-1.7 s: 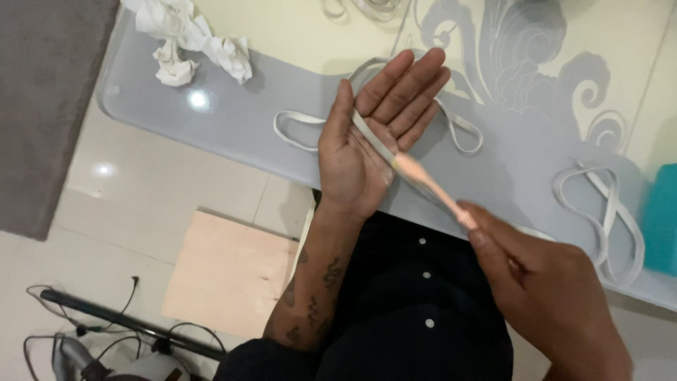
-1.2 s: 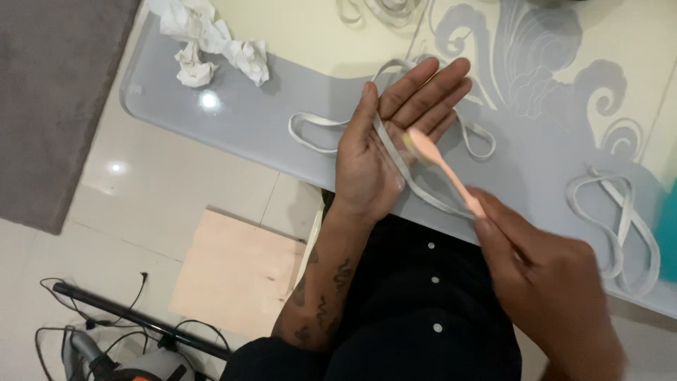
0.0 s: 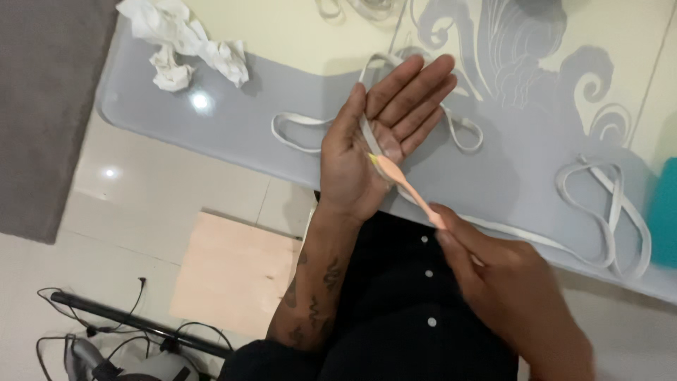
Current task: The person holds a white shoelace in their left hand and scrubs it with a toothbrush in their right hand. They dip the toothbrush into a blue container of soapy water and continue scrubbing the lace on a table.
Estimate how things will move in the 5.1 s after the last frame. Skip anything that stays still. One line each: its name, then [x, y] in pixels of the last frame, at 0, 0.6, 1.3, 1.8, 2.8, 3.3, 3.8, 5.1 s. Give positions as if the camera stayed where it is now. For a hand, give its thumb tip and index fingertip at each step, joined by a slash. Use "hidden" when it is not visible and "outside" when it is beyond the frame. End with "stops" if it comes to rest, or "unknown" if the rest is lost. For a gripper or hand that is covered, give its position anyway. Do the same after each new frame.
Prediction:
peach toothbrush: [418, 200] [442, 200] [440, 202] [407, 175] [421, 197] [431, 210] [449, 205] [402, 188]
white shoelace: [371, 141] [378, 152] [371, 149] [377, 153] [368, 148] [376, 149] [382, 153] [358, 156]
left hand: [360, 84]/[422, 59] [362, 84]/[424, 62] [347, 85]/[406, 56] [356, 87]/[410, 58] [347, 87]/[405, 56] [356, 85]/[423, 61] [361, 84]/[423, 58] [330, 90]/[383, 54]
right hand: [448, 241]/[429, 212] [473, 246]/[458, 208] [466, 235]/[466, 221] [431, 214]/[424, 175] [449, 242]/[434, 201] [462, 256]/[444, 212] [483, 250]/[466, 211] [426, 229]/[412, 187]

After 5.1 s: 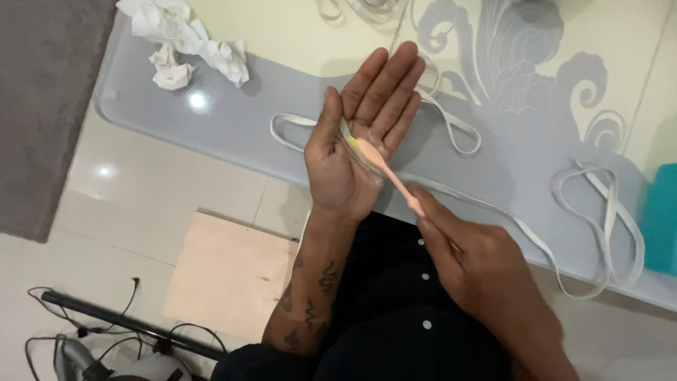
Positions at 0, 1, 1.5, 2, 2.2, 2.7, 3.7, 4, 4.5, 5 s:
peach toothbrush: [402, 188] [416, 204] [421, 205] [427, 216] [418, 166] [414, 165] [417, 162] [438, 205] [443, 206] [440, 197]
white shoelace: [359, 157] [365, 148] [370, 148] [373, 153] [377, 160] [371, 161] [375, 152] [369, 150] [371, 156] [371, 157]
left hand: [331, 89]/[385, 54] [355, 87]/[414, 61] [357, 79]/[419, 55] [360, 86]/[424, 62] [357, 82]/[426, 60] [354, 83]/[420, 61] [345, 91]/[404, 53] [342, 83]/[401, 51] [348, 83]/[409, 54] [349, 81]/[412, 53]
right hand: [426, 230]/[412, 187] [446, 250]/[431, 208] [452, 251]/[434, 209] [460, 259]/[436, 212] [447, 210]/[430, 167] [444, 209]/[430, 165] [447, 205]/[439, 163] [476, 249]/[451, 202] [485, 250]/[461, 204] [478, 244]/[458, 199]

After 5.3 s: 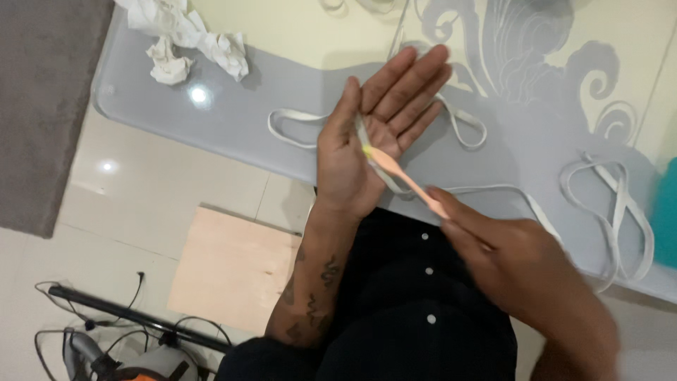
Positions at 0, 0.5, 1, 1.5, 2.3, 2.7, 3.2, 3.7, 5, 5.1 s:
peach toothbrush: [419, 190] [429, 207] [428, 209] [441, 220] [433, 160] [444, 177] [450, 166] [418, 170] [441, 181] [413, 167]
white shoelace: [364, 140] [370, 154] [369, 149] [371, 154] [380, 146] [376, 146] [379, 153] [388, 165] [377, 159] [380, 162]
left hand: [352, 79]/[415, 51] [356, 79]/[421, 54] [353, 73]/[419, 46] [353, 78]/[421, 50] [350, 82]/[410, 44] [347, 75]/[416, 52] [359, 77]/[427, 54] [363, 80]/[432, 55] [360, 78]/[432, 64] [359, 76]/[436, 62]
right hand: [450, 236]/[431, 192] [462, 254]/[444, 209] [463, 253]/[437, 206] [480, 259]/[454, 215] [462, 198]/[447, 163] [480, 221]/[461, 184] [477, 207]/[465, 167] [450, 213]/[439, 172] [472, 226]/[450, 187] [440, 210]/[428, 172]

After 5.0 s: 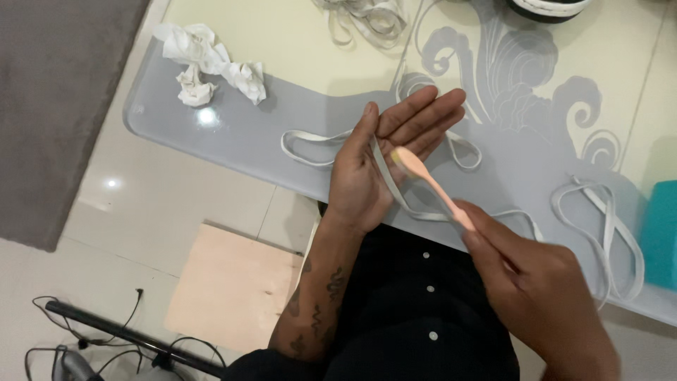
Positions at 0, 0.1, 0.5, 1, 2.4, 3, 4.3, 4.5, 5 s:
peach toothbrush: [444, 197] [418, 184] [446, 183] [433, 183] [443, 187] [407, 196] [443, 181] [413, 191] [432, 217]
white shoelace: [386, 175] [389, 178] [383, 175] [385, 174] [395, 175] [398, 187] [379, 158] [371, 167] [376, 159]
left hand: [373, 103]/[437, 93] [372, 101]/[440, 91] [371, 101]/[435, 88] [372, 101]/[439, 88] [382, 100]/[447, 88] [375, 98]/[435, 81] [354, 102]/[425, 77] [344, 99]/[394, 68] [356, 93]/[412, 66]
right hand: [473, 239]/[453, 202] [444, 224]/[432, 188] [474, 227]/[455, 190] [461, 226]/[445, 191] [472, 233]/[458, 196] [436, 235]/[416, 201] [475, 222]/[457, 192] [445, 231]/[428, 199] [465, 260]/[448, 222]

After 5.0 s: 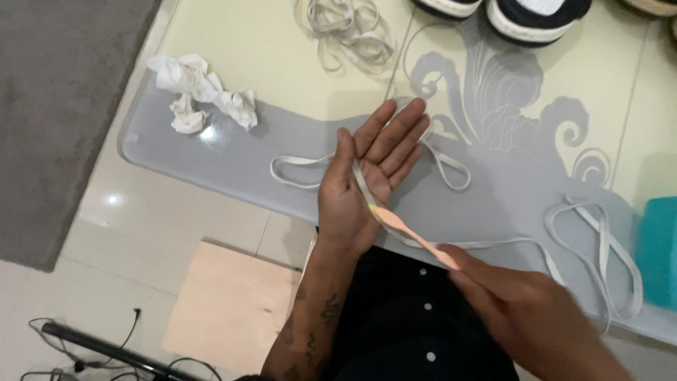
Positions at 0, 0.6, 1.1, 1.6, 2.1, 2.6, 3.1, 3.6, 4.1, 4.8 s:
peach toothbrush: [425, 243] [441, 226] [428, 208] [479, 220] [401, 217] [426, 231] [450, 232] [436, 229] [431, 233] [406, 211]
white shoelace: [365, 190] [371, 201] [372, 198] [376, 188] [383, 192] [364, 182] [372, 192] [366, 181] [368, 190] [382, 206]
left hand: [342, 129]/[396, 101] [353, 128]/[410, 111] [343, 126]/[400, 103] [334, 123]/[392, 98] [327, 131]/[375, 100] [336, 129]/[385, 100] [341, 131]/[393, 105] [331, 135]/[378, 98] [341, 137]/[389, 106] [354, 133]/[410, 113]
right hand: [459, 287]/[441, 248] [479, 266]/[459, 233] [461, 248]/[441, 218] [494, 254]/[497, 238] [431, 256]/[419, 218] [462, 274]/[445, 236] [457, 277]/[443, 245] [458, 259]/[459, 248] [471, 273]/[450, 236] [437, 246]/[421, 211]

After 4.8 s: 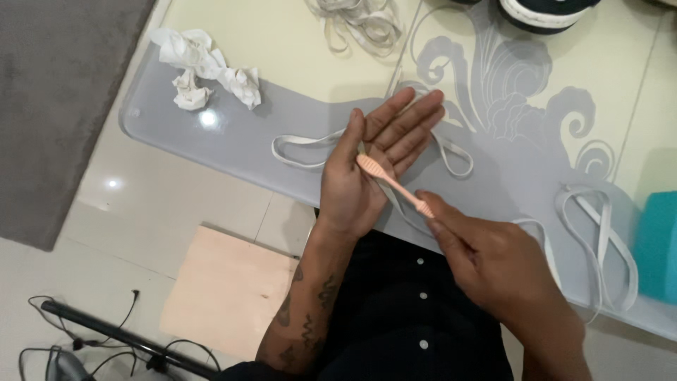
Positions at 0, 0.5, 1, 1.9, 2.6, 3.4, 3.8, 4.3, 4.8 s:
peach toothbrush: [406, 194] [406, 196] [409, 199] [447, 191] [419, 210] [446, 167] [480, 191] [430, 201] [443, 216]
white shoelace: [383, 186] [378, 182] [377, 181] [381, 164] [366, 158] [381, 163] stops
left hand: [358, 110]/[416, 91] [359, 111]/[416, 92] [360, 110]/[415, 92] [348, 114]/[395, 84] [338, 116]/[386, 84] [354, 115]/[399, 82] [343, 113]/[388, 81] [348, 115]/[394, 84] [347, 109]/[404, 85]
right hand: [437, 230]/[422, 195] [435, 233]/[419, 198] [437, 238]/[422, 201] [474, 224]/[463, 205] [443, 252]/[433, 224] [449, 203]/[455, 170] [493, 230]/[492, 215] [454, 252]/[440, 211] [474, 261]/[460, 227]

